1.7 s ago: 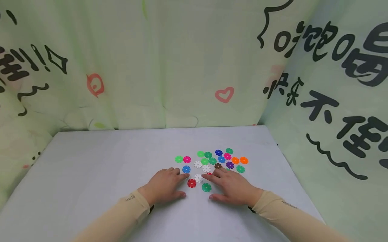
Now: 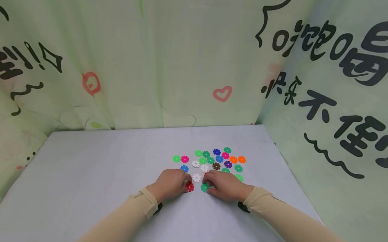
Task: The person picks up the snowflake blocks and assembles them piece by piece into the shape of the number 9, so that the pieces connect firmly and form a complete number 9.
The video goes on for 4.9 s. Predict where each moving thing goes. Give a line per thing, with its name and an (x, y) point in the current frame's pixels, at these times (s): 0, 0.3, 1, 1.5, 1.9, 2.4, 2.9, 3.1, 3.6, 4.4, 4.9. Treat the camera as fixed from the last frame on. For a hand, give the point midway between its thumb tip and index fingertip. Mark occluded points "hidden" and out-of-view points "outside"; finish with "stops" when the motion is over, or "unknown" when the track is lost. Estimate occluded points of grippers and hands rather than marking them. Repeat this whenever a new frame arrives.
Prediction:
green snowflake block: (205, 188) (205, 188) (205, 188) (206, 188) (206, 188) (203, 187) (199, 185) (197, 185) (193, 184) stops
right hand: (211, 186) (211, 186) (211, 186) (211, 187) (212, 187) (210, 187) (205, 185) (204, 185) (201, 184) stops

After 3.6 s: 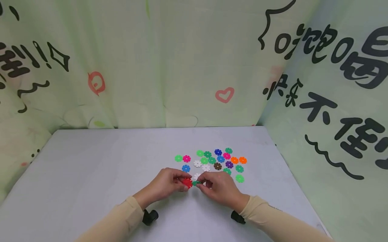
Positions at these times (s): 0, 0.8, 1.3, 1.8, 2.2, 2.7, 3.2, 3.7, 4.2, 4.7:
red snowflake block: (187, 183) (186, 186) (186, 184) (187, 184) (184, 179) (182, 178) (178, 179) (171, 178) stops
green snowflake block: (195, 183) (194, 184) (193, 183) (193, 183) (192, 179) (190, 179) (187, 178) (180, 176) (178, 177) (177, 178)
left hand: (195, 182) (194, 185) (195, 183) (194, 182) (193, 179) (192, 177) (194, 180) (188, 179) (185, 179) (184, 180)
right hand: (203, 184) (201, 185) (201, 184) (200, 185) (197, 182) (198, 181) (196, 180) (201, 177) (225, 178) (232, 180)

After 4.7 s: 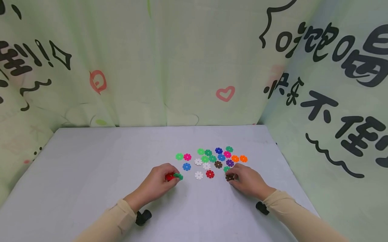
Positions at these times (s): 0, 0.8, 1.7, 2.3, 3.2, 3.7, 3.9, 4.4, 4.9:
brown snowflake block: (230, 177) (224, 178) (188, 176) (188, 176) (186, 179) stops
right hand: (232, 178) (225, 177) (194, 173) (195, 173) (193, 175) stops

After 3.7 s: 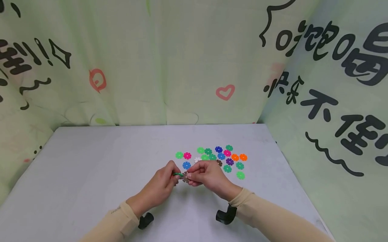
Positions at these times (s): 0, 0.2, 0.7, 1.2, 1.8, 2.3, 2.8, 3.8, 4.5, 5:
green snowflake block: (178, 174) (180, 176) (179, 176) (179, 176) (180, 176) (178, 177) (174, 175) (170, 176) (171, 175) (169, 173)
brown snowflake block: (186, 177) (186, 178) (187, 178) (187, 178) (187, 179) (185, 177) (181, 177) (178, 178) (178, 174) (176, 173)
white snowflake block: (198, 174) (198, 174) (198, 174) (198, 174) (198, 174) (198, 174) (198, 174) (199, 173) (186, 176) (184, 176)
right hand: (192, 173) (192, 174) (193, 174) (193, 174) (193, 174) (193, 173) (205, 169) (204, 173) (192, 178) (190, 177)

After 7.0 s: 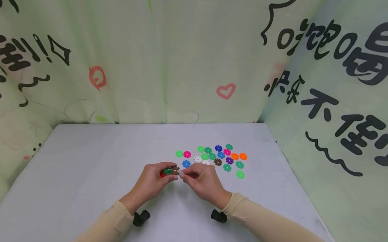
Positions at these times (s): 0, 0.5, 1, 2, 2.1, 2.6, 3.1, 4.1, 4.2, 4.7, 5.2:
green snowflake block: (168, 171) (167, 173) (164, 174) (163, 174) (163, 174) (165, 174) (165, 175) (165, 178) (164, 179) (163, 178) hidden
brown snowflake block: (176, 171) (173, 172) (170, 172) (167, 172) (168, 172) (169, 172) (169, 173) (168, 176) (167, 177) stops
white snowflake block: (181, 173) (180, 172) (177, 172) (174, 172) (175, 172) (175, 172) (175, 173) (174, 175) (174, 176) stops
red snowflake block: hidden hidden (208, 171) (204, 173) (197, 174) (184, 176) (183, 177) (181, 178) stops
left hand: (183, 171) (185, 171) (183, 173) (180, 173) (181, 174) (183, 173) (184, 174) (186, 176) (185, 178) stops
right hand: (186, 175) (188, 175) (212, 170) (210, 171) (204, 172) (192, 172) (190, 173) (189, 174) (189, 175) (208, 169) (201, 175)

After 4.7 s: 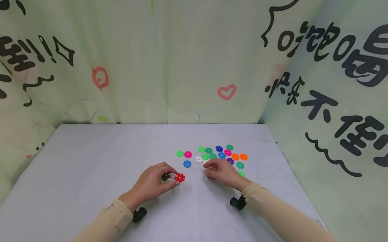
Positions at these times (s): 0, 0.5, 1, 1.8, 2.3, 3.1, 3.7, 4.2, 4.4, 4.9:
green snowflake block: (164, 177) hidden hidden (164, 197) stops
brown snowflake block: (167, 176) (167, 179) (170, 180) hidden hidden hidden hidden (166, 191) stops
blue snowflake block: (187, 164) (187, 164) (187, 164) (187, 164) (188, 164) (183, 178) stops
right hand: (209, 169) (202, 175) (190, 177) (195, 167) (194, 164) (190, 178) stops

